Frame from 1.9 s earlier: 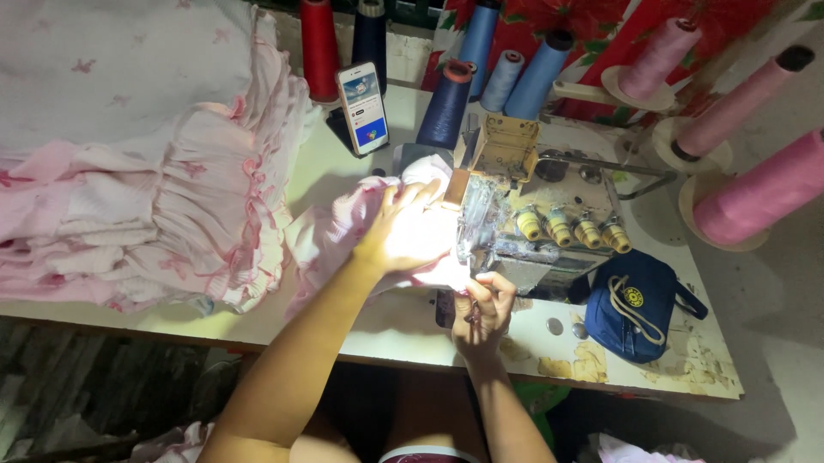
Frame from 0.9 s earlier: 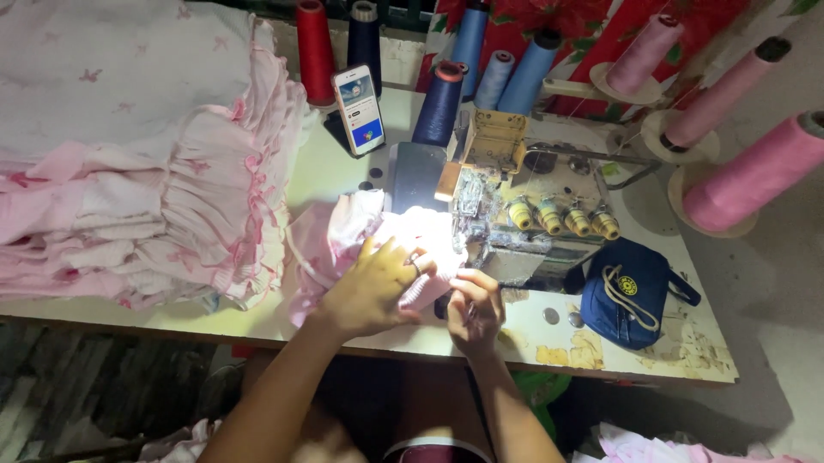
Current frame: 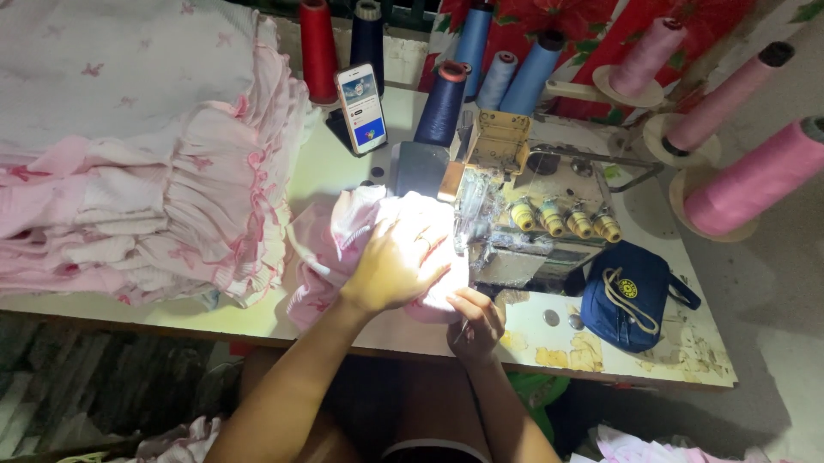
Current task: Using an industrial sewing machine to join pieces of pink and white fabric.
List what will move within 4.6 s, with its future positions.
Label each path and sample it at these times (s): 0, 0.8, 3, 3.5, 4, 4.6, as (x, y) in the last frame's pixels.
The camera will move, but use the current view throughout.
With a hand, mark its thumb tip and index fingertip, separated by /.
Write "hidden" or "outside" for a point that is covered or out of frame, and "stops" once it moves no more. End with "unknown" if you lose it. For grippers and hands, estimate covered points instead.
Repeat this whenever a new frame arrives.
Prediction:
pink and white garment: (367, 238) (360, 252) (384, 264) (383, 264) (390, 250) (396, 249)
metal thread snips: (463, 329) (466, 306) hidden hidden hidden hidden
left hand: (455, 256)/(446, 235) (443, 266)/(412, 232) unknown
right hand: (450, 310)/(446, 299) (455, 280)/(449, 272) (460, 279)/(455, 269) (443, 290)/(441, 271) (445, 302)/(452, 295) (445, 286)/(451, 281)

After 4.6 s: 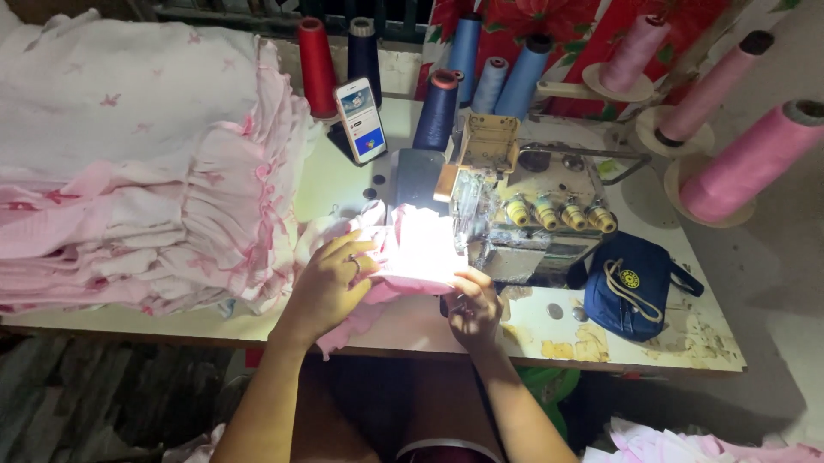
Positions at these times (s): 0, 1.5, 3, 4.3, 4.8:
pink and white garment: (393, 255) (393, 259) (368, 273) (352, 271) (348, 248)
left hand: (374, 284)/(373, 271) (421, 308)/(413, 307) (453, 283)/(459, 276) (419, 247)/(407, 225) (315, 74)/(325, 73)
right hand: (442, 287)/(447, 282) (451, 283)/(452, 280) (464, 275)/(478, 277) (465, 245)/(467, 268) (437, 294)/(431, 285)

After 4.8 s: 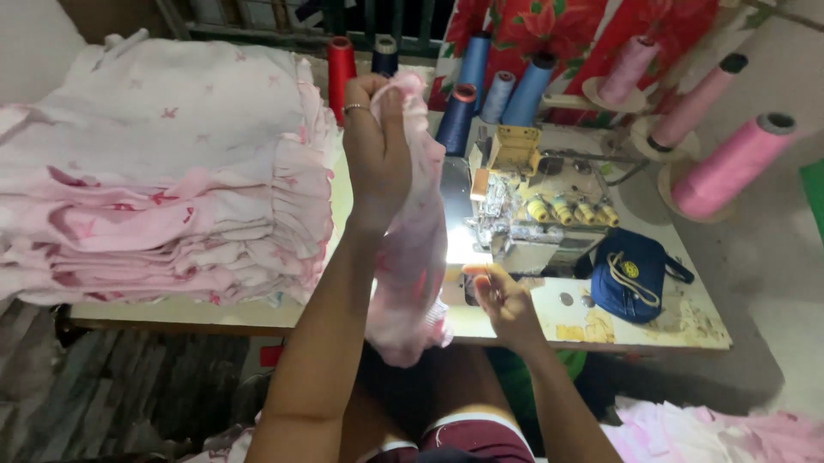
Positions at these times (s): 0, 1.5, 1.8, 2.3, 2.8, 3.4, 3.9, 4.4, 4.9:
pink and white garment: (412, 238) (387, 278) (389, 291) (388, 267) (430, 309) (437, 285) stops
metal thread snips: (494, 293) (412, 338) (469, 322) (415, 339) (492, 291) (510, 268) (512, 259) (516, 261) (516, 255)
left hand: (391, 95)/(395, 93) (362, 331)/(334, 306) (360, 335)/(358, 326) (398, 304)/(377, 309) (452, 286)/(422, 250) (470, 239)/(449, 204) (474, 227)/(472, 218) (473, 226)/(467, 220) (463, 225)/(467, 188)
right hand: (475, 280)/(466, 273) (403, 339)/(400, 311) (449, 315)/(451, 315) (385, 355)/(403, 328) (463, 289)/(462, 289) (486, 263)/(494, 270) (489, 263)/(498, 258) (493, 263)/(501, 257) (500, 258)/(503, 250)

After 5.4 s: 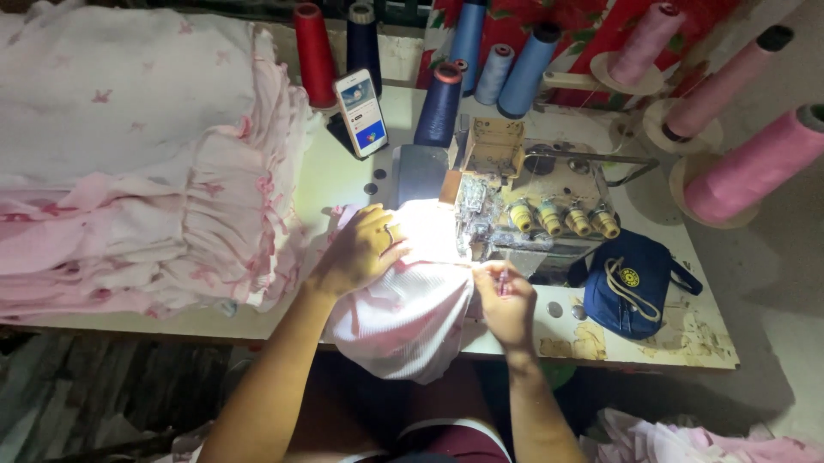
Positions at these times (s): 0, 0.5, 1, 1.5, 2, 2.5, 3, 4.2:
pink and white garment: (406, 293) (399, 317) (400, 315) (406, 286) (387, 262) (370, 254) (360, 254) (371, 256)
metal thread snips: (502, 282) (484, 303) (463, 328) (490, 307) (484, 320) (479, 333) (478, 313) (466, 328)
left hand: (409, 250)/(399, 241) (420, 266)/(420, 266) (463, 260)/(460, 249) (450, 355)/(426, 270) (413, 298)/(431, 215) (431, 297)/(431, 270) (432, 265)/(444, 234) (452, 265)/(441, 260)
right hand: (472, 271)/(478, 272) (433, 270)/(439, 270) (452, 308)/(449, 299) (485, 301)/(478, 291) (450, 305)/(458, 304) (468, 313)/(474, 310) (463, 287)/(467, 289) (457, 301)/(451, 291)

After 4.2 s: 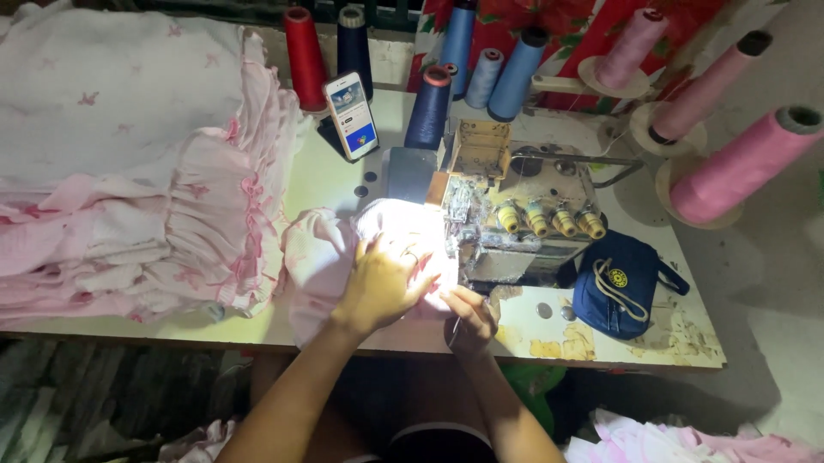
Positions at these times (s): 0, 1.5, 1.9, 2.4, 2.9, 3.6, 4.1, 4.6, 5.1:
pink and white garment: (360, 257) (374, 259) (367, 262) (388, 268) (384, 266) (370, 272) (374, 271) (378, 270) (366, 278)
metal thread snips: (456, 329) (461, 304) (455, 312) (460, 305) (462, 299) stops
left hand: (440, 266)/(430, 261) (412, 301)/(405, 304) (431, 334)/(428, 336) (386, 260)/(379, 255) (399, 314)/(389, 309) (432, 320)/(421, 324) (427, 296)/(422, 278) (428, 314)/(424, 320) (432, 308)/(441, 308)
right hand: (447, 302)/(441, 292) (450, 281)/(444, 275) (437, 298)/(436, 294) (438, 290)/(445, 289) (441, 284)/(447, 275) (449, 287)/(444, 274) (446, 283)/(443, 276) (449, 285)/(449, 268) (453, 284)/(462, 263)

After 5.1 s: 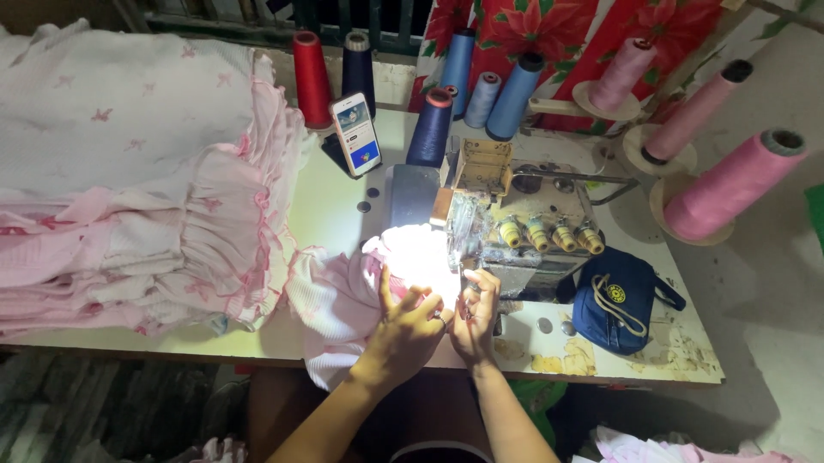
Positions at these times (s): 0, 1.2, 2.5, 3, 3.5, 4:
pink and white garment: (371, 289) (356, 294) (360, 316) (334, 328) (385, 332) (341, 333)
metal thread snips: (467, 306) (476, 312) (487, 285) (437, 286) (515, 43) (641, 84)
left hand: (436, 319)/(445, 319) (442, 256)/(439, 242) (376, 216)/(384, 219) (290, 157)/(314, 172) (413, 372)/(401, 264) (116, 348)/(129, 311)
right hand: (455, 296)/(465, 275) (446, 293)/(468, 303) (442, 271)/(479, 286) (411, 246)/(405, 220) (462, 74)/(443, 67) (533, 164)/(588, 116)

